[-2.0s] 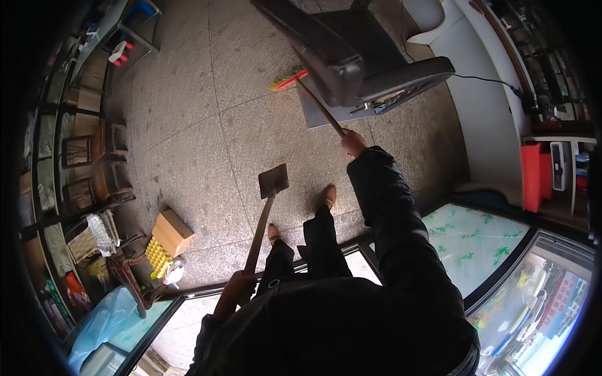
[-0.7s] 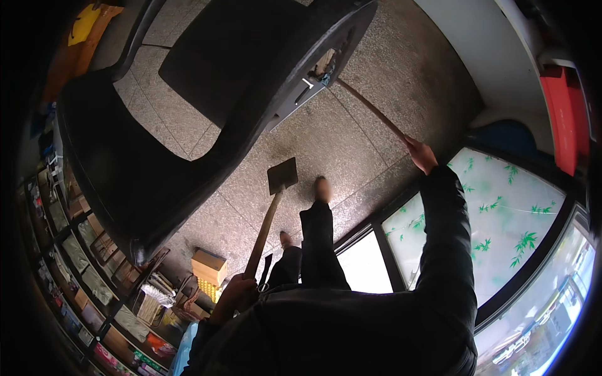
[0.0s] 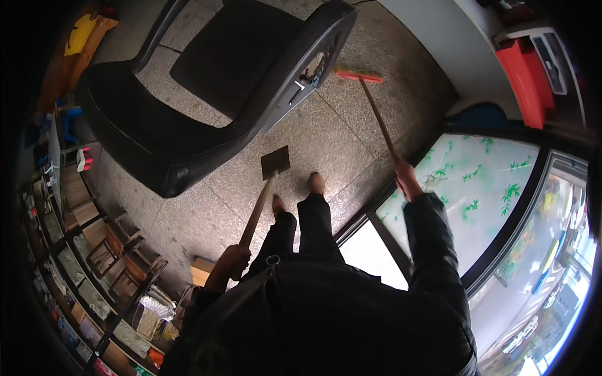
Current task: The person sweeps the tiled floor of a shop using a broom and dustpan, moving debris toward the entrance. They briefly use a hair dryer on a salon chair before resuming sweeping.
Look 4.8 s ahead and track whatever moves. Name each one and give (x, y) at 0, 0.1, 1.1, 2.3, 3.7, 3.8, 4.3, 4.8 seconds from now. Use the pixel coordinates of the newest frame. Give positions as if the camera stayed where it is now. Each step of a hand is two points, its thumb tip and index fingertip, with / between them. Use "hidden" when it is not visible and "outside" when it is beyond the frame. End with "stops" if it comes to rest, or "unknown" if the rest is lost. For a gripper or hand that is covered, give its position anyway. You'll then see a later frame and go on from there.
wooden-handled broom with red head: (376, 113) (364, 112) (352, 177) (383, 13) (329, 96) (324, 98) (324, 82) (317, 74)
metal shovel with wooden handle: (261, 202) (256, 208) (271, 200) (374, 23) (347, 105) (341, 106) (315, 94) (302, 85)
black hair dryer: outside outside outside outside outside outside (167, 34) (182, 65)
left hand: (251, 254)/(248, 257) (247, 256)/(245, 258) (261, 219)/(260, 225) (385, 24)/(388, 34) (346, 96)/(354, 86) (341, 97)/(348, 88) (324, 95)/(327, 80) (305, 85)/(310, 70)
right hand: (399, 167)/(393, 167) (384, 155)/(378, 158) (347, 212)/(351, 189) (455, 11)/(450, 10) outside outside (193, 36)/(192, 29) (212, 64)/(209, 60)

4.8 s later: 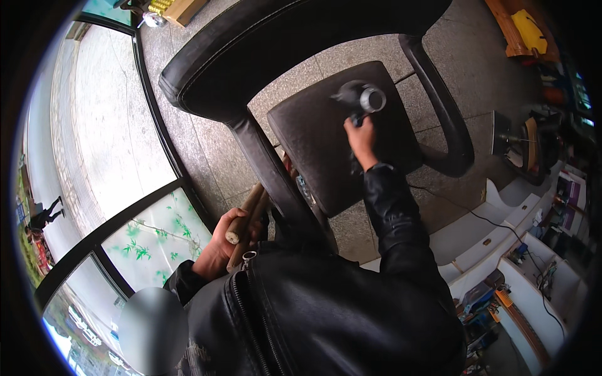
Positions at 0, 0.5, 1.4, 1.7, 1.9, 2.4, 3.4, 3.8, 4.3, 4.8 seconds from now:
wooden-handled broom with red head: (250, 226) (258, 213) (258, 212) (255, 218) (254, 218) (251, 218) (231, 207) (217, 208) (216, 218) (223, 227)
metal shovel with wooden handle: (247, 209) (250, 205) (248, 205) (247, 209) (247, 208) (247, 207) (218, 218) (211, 218) (208, 224) (214, 234)
black hair dryer: (361, 98) (382, 76) (394, 116) (458, 59) (469, 66) (510, 182) outside outside (238, 150) (352, 289)
left hand: (244, 213)/(259, 220) (247, 208)/(265, 213) (245, 206)/(260, 213) (247, 207)/(257, 216) (246, 207)/(260, 214) (243, 208)/(256, 216) (215, 229)/(226, 237) (210, 223)/(223, 226) (208, 223)/(223, 227) (214, 236)/(223, 242)
right hand: (349, 121)/(358, 119) (367, 98)/(378, 99) (387, 137)/(396, 136) (438, 77)/(450, 82) (455, 90)/(464, 95) (488, 188)/(488, 191) outside outside (277, 175)/(297, 153) (357, 288)/(374, 280)

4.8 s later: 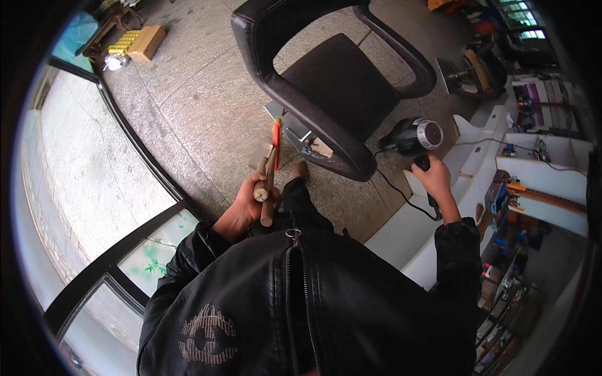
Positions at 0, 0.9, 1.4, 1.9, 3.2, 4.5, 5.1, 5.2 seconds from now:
wooden-handled broom with red head: (272, 164) (315, 208) (307, 199) (276, 190) (208, 90) (252, 49) (191, 111) (209, 100)
metal shovel with wooden handle: (262, 177) (295, 206) (290, 201) (259, 197) (151, 148) (130, 47) (135, 45) (136, 47)
black hair dryer: (414, 137) (435, 284) (413, 319) (407, 307) hidden hidden (395, 309) (395, 309)
left hand: (264, 176)/(273, 184) (289, 193)/(298, 207) (279, 188)/(293, 198) (258, 181)/(268, 188) (156, 163)/(157, 163) (111, 62)/(117, 64) (121, 52)/(123, 56) (122, 52)/(124, 57)
right hand: (412, 165)/(419, 156) (409, 272)/(416, 276) (400, 305)/(403, 308) (392, 295)/(396, 296) (213, 95)/(214, 98) (241, 76)/(246, 76) (157, 160)/(168, 161) (170, 151)/(179, 151)

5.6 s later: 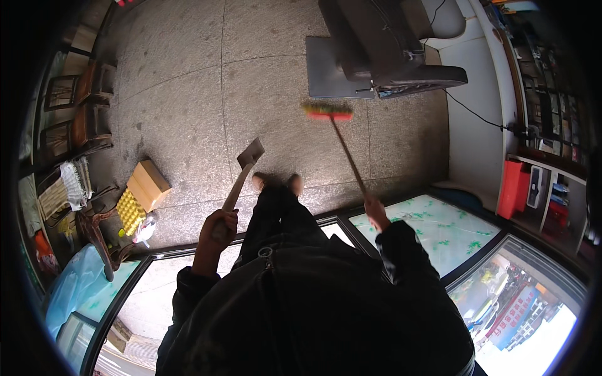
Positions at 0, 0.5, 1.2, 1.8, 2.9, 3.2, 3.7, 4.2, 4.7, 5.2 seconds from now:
wooden-handled broom with red head: (345, 149) (397, 134) (293, 216) (293, 231) (277, 275) (220, 269) (208, 261) (294, 245) (304, 243) (257, 283)
metal shovel with wooden handle: (236, 190) (260, 190) (188, 219) (178, 223) (204, 304) (195, 318) (189, 329) (205, 303) (221, 282) (213, 266)
left hand: (224, 213)/(235, 211) (237, 226)/(246, 223) (180, 236)/(187, 236) (173, 235)/(178, 236) (197, 316)/(204, 313) (198, 333)/(200, 330) (198, 350)/(199, 344) (205, 329)/(204, 323) (210, 309)/(209, 302) (193, 292)/(190, 287)
right hand: (365, 198)/(363, 194) (379, 147)/(378, 148) (304, 278)/(309, 267) (313, 289)/(314, 280) (286, 310)/(288, 299) (259, 303)/(256, 291) (253, 273)/(247, 267) (351, 277)/(349, 267) (317, 281)/(320, 282) (284, 337)/(287, 336)

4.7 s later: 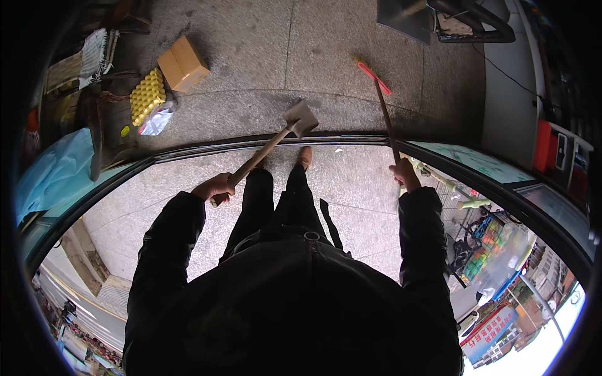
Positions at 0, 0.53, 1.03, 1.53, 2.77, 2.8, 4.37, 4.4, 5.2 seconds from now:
wooden-handled broom with red head: (386, 115) (319, 155) (313, 161) (338, 143) (319, 190) (319, 194) (160, 284) (159, 284) (132, 296)
metal shovel with wooden handle: (263, 152) (245, 150) (242, 146) (232, 148) (234, 207) (236, 213) (183, 316) (182, 316) (166, 320)
left hand: (233, 194)/(233, 186) (205, 186)/(203, 178) (202, 178)/(200, 171) (189, 177)/(188, 173) (216, 249)/(215, 246) (222, 257)/(220, 253) (220, 326)/(222, 326) (217, 326)/(220, 326) (185, 327)/(188, 327)
right hand: (391, 167)/(394, 171) (344, 244)/(349, 242) (309, 221)/(312, 223) (339, 202)/(341, 202) (350, 254)/(353, 256) (349, 254)/(352, 257) (175, 285)/(175, 283) (173, 286)/(173, 283) (126, 287)/(126, 284)

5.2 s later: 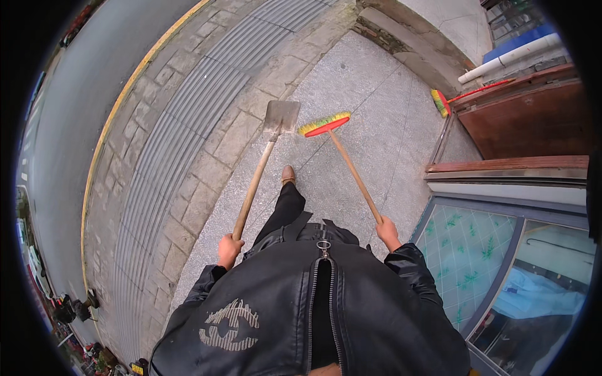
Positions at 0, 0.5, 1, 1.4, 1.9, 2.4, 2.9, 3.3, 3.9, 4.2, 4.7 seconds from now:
wooden-handled broom with red head: (348, 163) (311, 90) (407, 117) (373, 59) (410, 76) (389, 26) (445, 89) (443, 68) (447, 98) (456, 66) (455, 40)
metal shovel with wooden handle: (260, 169) (260, 106) (286, 63) (307, 40) (323, 16) (347, 19) (384, 29) (402, 33) (423, 41) (434, 39) (446, 41)
left hand: (241, 244)/(234, 240) (233, 169)/(228, 168) (259, 105)/(253, 107) (278, 69)/(272, 71) (287, 27)/(282, 27) (315, 21)/(309, 22) (354, 22)/(349, 22) (371, 17)/(367, 17) (397, 26)/(392, 25) (411, 27)/(408, 26) (432, 32)/(430, 35)
right hand: (376, 226)/(377, 218) (349, 122)/(345, 113) (436, 143)/(432, 139) (411, 90)/(405, 84) (434, 93)/(431, 91) (406, 41)/(403, 41) (464, 107)/(462, 107) (450, 88)/(450, 89) (448, 102)/(447, 110) (455, 66)/(454, 73) (444, 30)/(442, 29)

